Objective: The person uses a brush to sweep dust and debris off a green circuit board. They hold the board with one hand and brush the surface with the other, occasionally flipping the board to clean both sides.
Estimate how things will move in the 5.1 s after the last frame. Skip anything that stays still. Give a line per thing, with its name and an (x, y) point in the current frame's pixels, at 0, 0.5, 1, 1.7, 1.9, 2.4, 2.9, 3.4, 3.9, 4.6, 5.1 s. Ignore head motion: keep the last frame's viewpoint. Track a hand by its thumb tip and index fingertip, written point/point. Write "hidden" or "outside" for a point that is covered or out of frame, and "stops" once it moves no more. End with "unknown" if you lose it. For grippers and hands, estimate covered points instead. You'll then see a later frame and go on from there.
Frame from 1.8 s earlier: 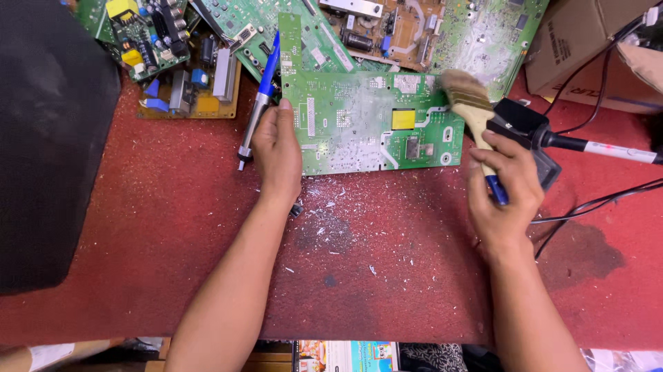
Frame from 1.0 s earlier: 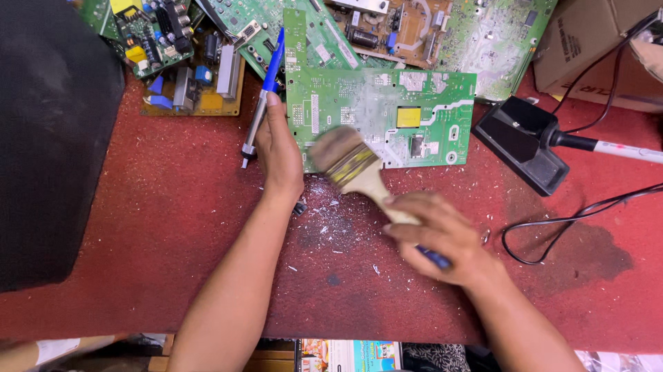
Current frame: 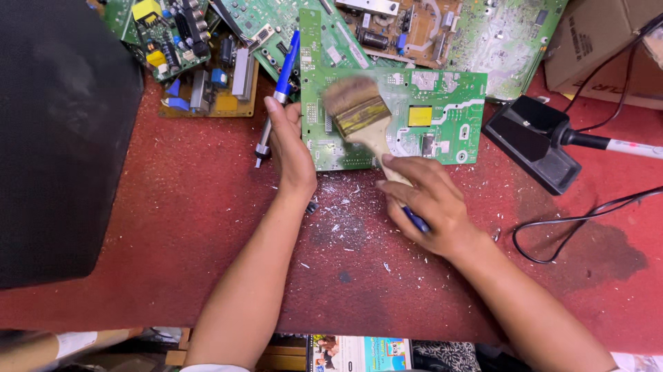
green L-shaped circuit board: (392, 117) (394, 114) (394, 116) (406, 116) (413, 119) (406, 152) (398, 148) (391, 124) (394, 125) (390, 134) (390, 133)
paintbrush with blue-tipped handle: (371, 138) (353, 60) (382, 198) (541, 168) (546, 181) (524, 222) (508, 219) (492, 202) (564, 155) (456, 133) (443, 142)
left hand: (259, 108)/(310, 107) (265, 107)/(323, 107) (253, 113)/(312, 105) (326, 115)/(324, 91) (326, 117)/(328, 95) (332, 117)/(334, 93) (315, 107)/(317, 103) (304, 115)/(307, 90) (322, 141)/(326, 102) (306, 107)/(304, 108) (295, 99)/(298, 105)
right hand: (387, 197)/(380, 188) (375, 120)/(359, 116) (413, 258)/(398, 244) (590, 192)/(586, 192) (619, 199)/(613, 203) (545, 222)/(536, 217) (533, 226)/(526, 217) (547, 218)/(537, 211) (657, 182)/(645, 162) (489, 152)/(490, 158) (465, 171)/(466, 174)

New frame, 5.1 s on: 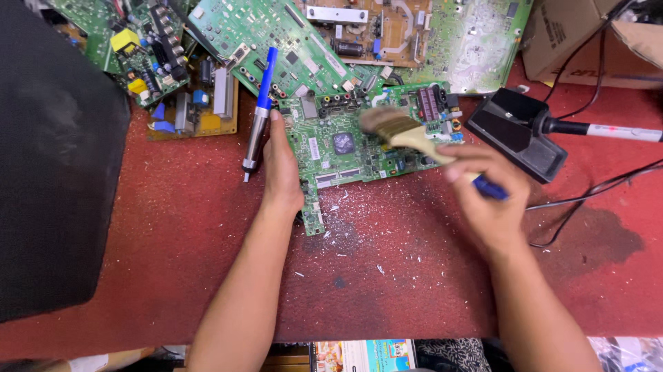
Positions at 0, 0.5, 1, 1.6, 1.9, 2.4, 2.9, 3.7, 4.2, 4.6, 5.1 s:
paintbrush with blue-tipped handle: (421, 144) (386, 167) (391, 178) (490, 149) (476, 159) (513, 132) (444, 138) (455, 127) (473, 123) (435, 139) (405, 164)
left hand: (272, 115)/(280, 119) (273, 116)/(280, 114) (272, 113)/(281, 113) (281, 114)/(281, 115) (281, 116)/(280, 113) (282, 116)/(279, 112) (285, 116)/(288, 113) (290, 117)/(300, 114) stops
right hand: (444, 170)/(445, 173) (405, 205)/(406, 201) (423, 203)/(431, 184) (552, 152)/(574, 145) (550, 146)/(562, 147) (580, 138)/(589, 147) (470, 156)/(482, 160) (461, 161)/(465, 162) (485, 156)/(489, 165) (445, 179)/(450, 182) (426, 203)/(428, 200)

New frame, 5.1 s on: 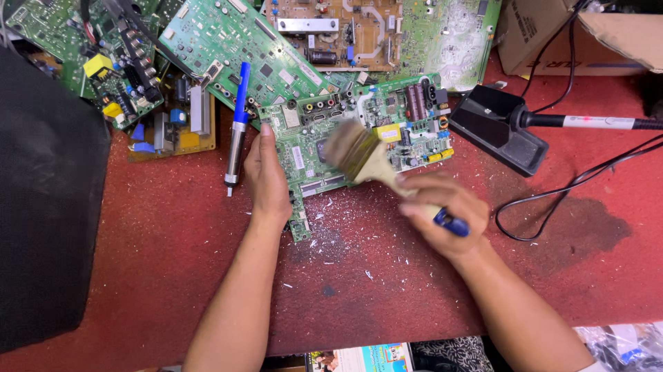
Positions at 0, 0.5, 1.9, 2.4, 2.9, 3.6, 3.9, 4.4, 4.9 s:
paintbrush with blue-tipped handle: (380, 169) (435, 130) (488, 133) (479, 151) (497, 144) (487, 146) (483, 148) (475, 149) (524, 96)
left hand: (262, 132)/(277, 126) (264, 129)/(275, 124) (271, 130)/(280, 122) (271, 129)/(286, 130) (274, 128)/(279, 122) (272, 130)/(283, 126) (272, 130)/(282, 143) (276, 131)/(286, 142) (288, 147)/(296, 159)
right hand: (402, 207)/(405, 203) (465, 145)/(470, 155) (550, 139)/(560, 140) (538, 140)/(537, 142) (560, 146)/(558, 145) (533, 132)/(536, 131) (512, 136)/(511, 150) (518, 153)/(514, 161) (549, 127)/(553, 124)

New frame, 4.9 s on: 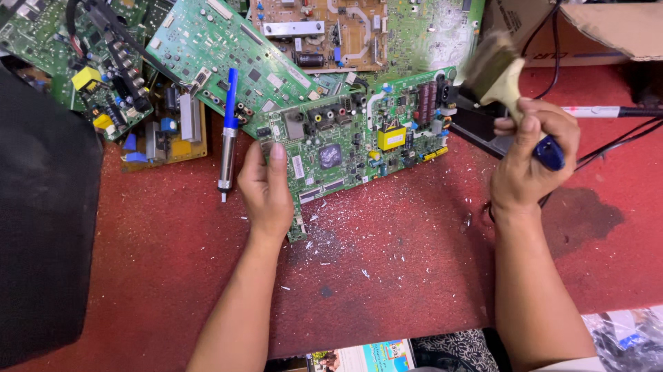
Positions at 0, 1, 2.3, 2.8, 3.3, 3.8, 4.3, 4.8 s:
green L-shaped circuit board: (359, 145) (359, 144) (348, 141) stops
paintbrush with blue-tipped handle: (508, 90) (458, 109) (428, 165) (422, 165) (432, 162) (433, 176) stops
left hand: (277, 151)/(286, 163) (277, 151)/(286, 159) (264, 135)/(273, 133) (264, 137)/(276, 141) (260, 134)/(272, 143) (261, 131)/(271, 151) (259, 132)/(271, 148) (258, 133)/(272, 143)
right hand: (533, 120)/(537, 116) (491, 162)/(491, 154) (482, 168)/(465, 173) (463, 184)/(447, 185) (477, 184)/(459, 183) (484, 186)/(463, 190) (486, 186)/(461, 192) (482, 182)/(459, 190)

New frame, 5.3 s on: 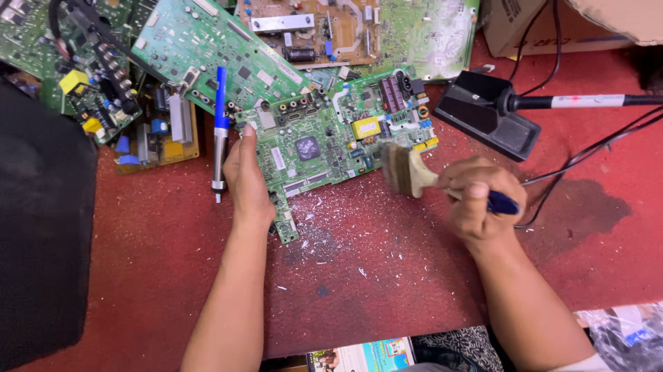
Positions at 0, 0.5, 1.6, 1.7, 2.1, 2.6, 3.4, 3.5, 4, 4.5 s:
paintbrush with blue-tipped handle: (424, 177) (424, 176) (446, 146) (439, 159) (362, 180) (369, 171) (390, 162) (405, 161) (392, 174) (378, 190)
left hand: (250, 131)/(261, 146) (250, 130)/(263, 151) (251, 129)/(263, 145) (250, 129)/(264, 144) (254, 130)/(267, 138) (254, 131)/(267, 139) (254, 129)/(267, 135) (256, 133)/(267, 134) (256, 132)/(268, 136) (258, 130)/(264, 131)
right hand: (477, 181)/(452, 188) (475, 178)/(453, 187) (516, 160)/(482, 161) (499, 157)/(468, 167) (397, 232)/(386, 215) (413, 218)/(401, 207) (413, 195)/(410, 192) (448, 184)/(445, 181) (438, 208)/(429, 200) (428, 213)/(419, 206)

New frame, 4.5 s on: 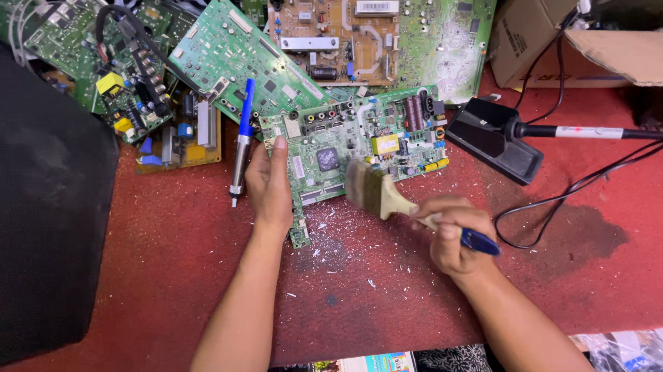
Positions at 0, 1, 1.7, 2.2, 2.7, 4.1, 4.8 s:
paintbrush with blue-tipped handle: (395, 203) (343, 206) (388, 183) (395, 188) (398, 186) (409, 182) (412, 188)
left hand: (281, 140)/(283, 142) (280, 145)/(286, 148) (238, 150)/(256, 136) (231, 161)/(267, 139) (227, 169)/(265, 139) (238, 162)/(268, 137) (240, 161)/(269, 135)
right hand: (442, 226)/(433, 219) (373, 261)/(369, 245) (437, 192)/(445, 172) (440, 192)/(449, 178) (442, 193)/(456, 183) (491, 183)/(452, 194) (483, 181)/(450, 197)

